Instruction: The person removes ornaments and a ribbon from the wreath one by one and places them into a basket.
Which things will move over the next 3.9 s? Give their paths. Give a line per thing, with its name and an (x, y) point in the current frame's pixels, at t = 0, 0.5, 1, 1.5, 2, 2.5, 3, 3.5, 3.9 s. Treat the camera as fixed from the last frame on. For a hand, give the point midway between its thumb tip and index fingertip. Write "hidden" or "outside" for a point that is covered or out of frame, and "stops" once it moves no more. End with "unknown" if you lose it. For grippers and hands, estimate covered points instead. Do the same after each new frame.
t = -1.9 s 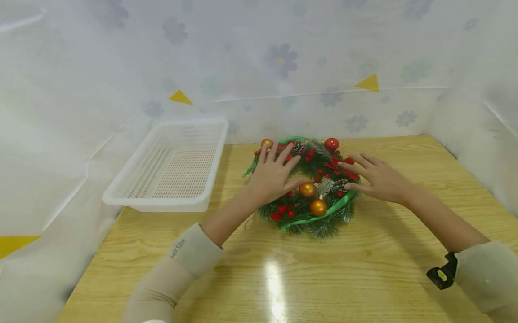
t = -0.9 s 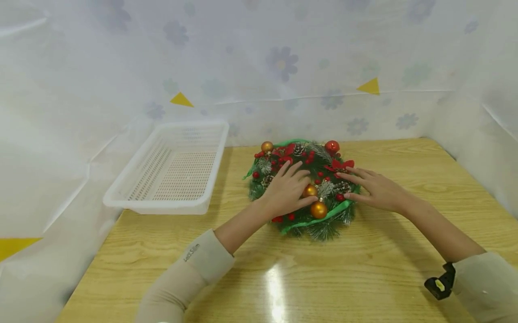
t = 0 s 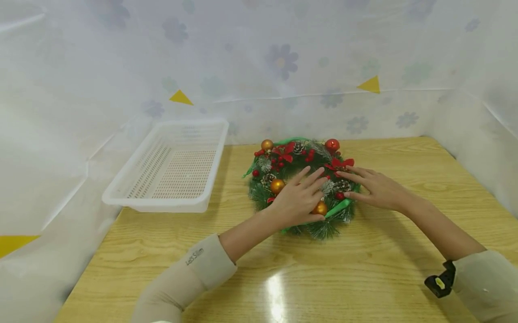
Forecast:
small gold ball ornament: hidden hidden (307, 188) (308, 178) (311, 169) (313, 166) (314, 163) (313, 159) (309, 156)
left hand: (323, 206) (325, 201) (312, 189) (312, 177) (315, 167) (317, 164) (318, 161) (318, 158) (312, 155)

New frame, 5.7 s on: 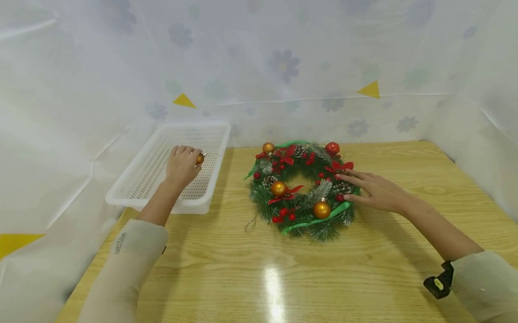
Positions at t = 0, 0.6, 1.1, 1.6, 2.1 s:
small gold ball ornament: (199, 159) (199, 173) (206, 172) stops
left hand: (202, 158) (203, 174) (204, 176) (205, 157) (255, 158)

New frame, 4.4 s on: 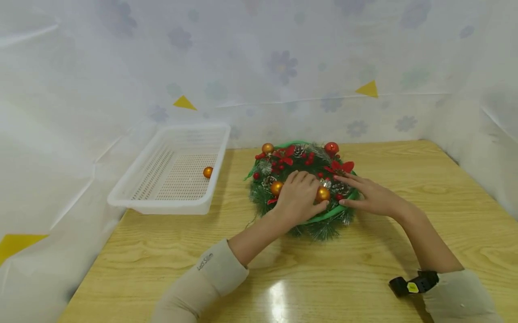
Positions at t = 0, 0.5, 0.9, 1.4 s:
gold ball ornament: (322, 194) (321, 184) (315, 177) (295, 163)
left hand: (325, 194) (325, 184) (319, 178) (298, 164)

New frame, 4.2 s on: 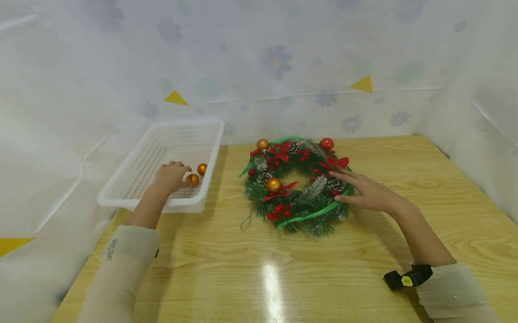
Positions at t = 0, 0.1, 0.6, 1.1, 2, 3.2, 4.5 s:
left hand: (193, 178) (192, 174) (216, 150) (262, 159) (281, 185) (272, 178) unknown

